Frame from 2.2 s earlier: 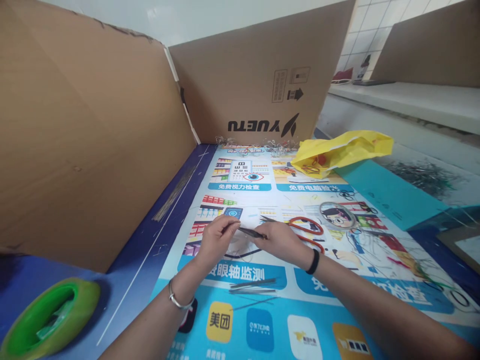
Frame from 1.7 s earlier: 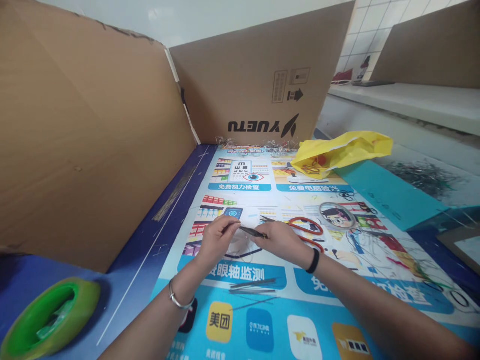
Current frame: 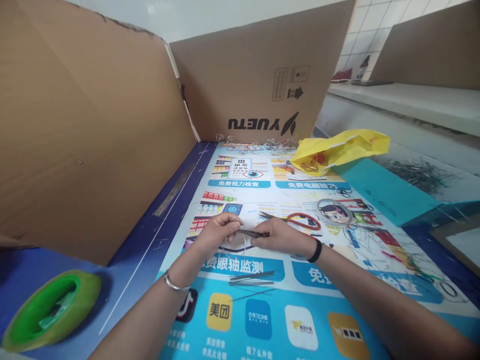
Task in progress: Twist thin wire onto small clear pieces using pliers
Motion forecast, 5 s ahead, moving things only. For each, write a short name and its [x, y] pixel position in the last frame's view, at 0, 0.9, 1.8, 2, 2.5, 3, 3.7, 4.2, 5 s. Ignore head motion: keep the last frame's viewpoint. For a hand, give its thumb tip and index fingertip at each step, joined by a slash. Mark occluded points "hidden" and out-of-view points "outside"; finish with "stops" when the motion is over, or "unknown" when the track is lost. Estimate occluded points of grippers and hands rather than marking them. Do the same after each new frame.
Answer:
yellow-handled needle-nose pliers: [259, 235] [259, 230] [259, 235] [259, 233] [258, 225] [260, 219] [264, 214] [262, 216] [269, 216]
small clear piece with thin wire: [236, 239] [237, 237] [235, 240] [235, 239] [237, 237] [241, 235] [248, 237] [246, 236] [199, 207]
left hand: [241, 224]/[241, 225] [236, 219]/[237, 225] [238, 221]/[235, 230] [238, 220]/[235, 229] [237, 217]/[235, 226] [241, 222]/[238, 231] [243, 224]/[241, 231] [245, 225]/[244, 231] [197, 197]/[199, 203]
right hand: [254, 243]/[262, 248] [252, 238]/[265, 243] [253, 244]/[264, 247] [254, 242]/[263, 246] [251, 232]/[263, 238] [251, 225]/[251, 227] [255, 219]/[257, 222] [253, 221]/[256, 225] [269, 199]/[258, 214]

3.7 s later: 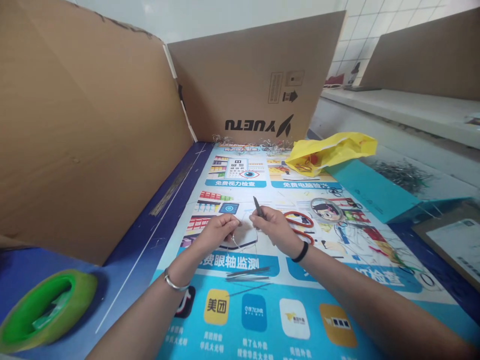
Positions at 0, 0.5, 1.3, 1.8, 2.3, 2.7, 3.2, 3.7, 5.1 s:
yellow-handled needle-nose pliers: [260, 212] [258, 214] [265, 214] [244, 202] [234, 197] [247, 210] [262, 226] [254, 227] [261, 214]
small clear piece with thin wire: [245, 234] [242, 233] [197, 205] [195, 203] [197, 204] [203, 206] [221, 220] [218, 221] [228, 226]
left hand: [239, 221]/[238, 229] [242, 222]/[240, 229] [195, 196]/[197, 201] [193, 196]/[196, 202] [194, 196]/[197, 202] [200, 197]/[203, 204] [216, 205]/[215, 214] [215, 205]/[215, 214] [228, 212]/[230, 217]
right hand: [251, 217]/[254, 220] [250, 218]/[252, 223] [265, 197]/[254, 212] [236, 208]/[248, 207] [231, 201]/[240, 198] [244, 215]/[254, 212] [256, 229]/[270, 231] [249, 230]/[261, 228] [256, 218]/[269, 219]

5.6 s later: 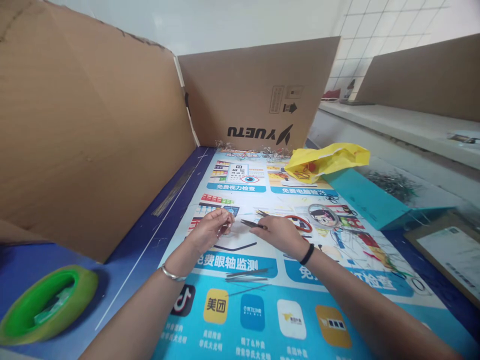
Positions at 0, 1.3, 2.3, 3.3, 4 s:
left hand: [229, 214]/[229, 221] [234, 219]/[233, 226] [239, 220]/[238, 226] [237, 222]/[236, 226] [234, 223]/[236, 225]
right hand: [252, 228]/[263, 233] [254, 221]/[263, 222] [252, 222]/[261, 228] stops

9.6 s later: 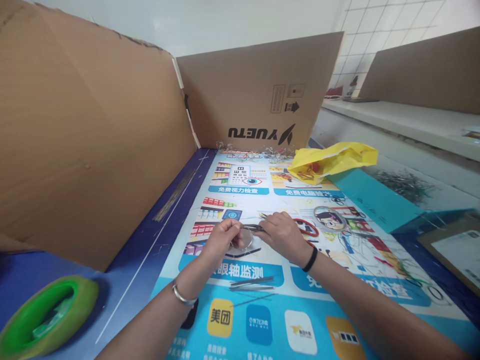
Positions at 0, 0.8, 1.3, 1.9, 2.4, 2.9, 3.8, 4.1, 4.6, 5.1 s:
left hand: [243, 224]/[241, 231] [243, 226]/[242, 230] [244, 227]/[241, 232] [240, 226]/[239, 231] [234, 220]/[235, 222] [238, 224]/[237, 227] [247, 230]/[243, 236] [242, 225]/[239, 232] stops
right hand: [255, 233]/[263, 230] [255, 232]/[262, 230] [254, 234]/[264, 234] [257, 229]/[265, 233] [255, 229]/[263, 234] [258, 226]/[263, 227] [253, 235]/[258, 244] [258, 233]/[257, 239] [262, 231]/[270, 236] [255, 234]/[268, 243]

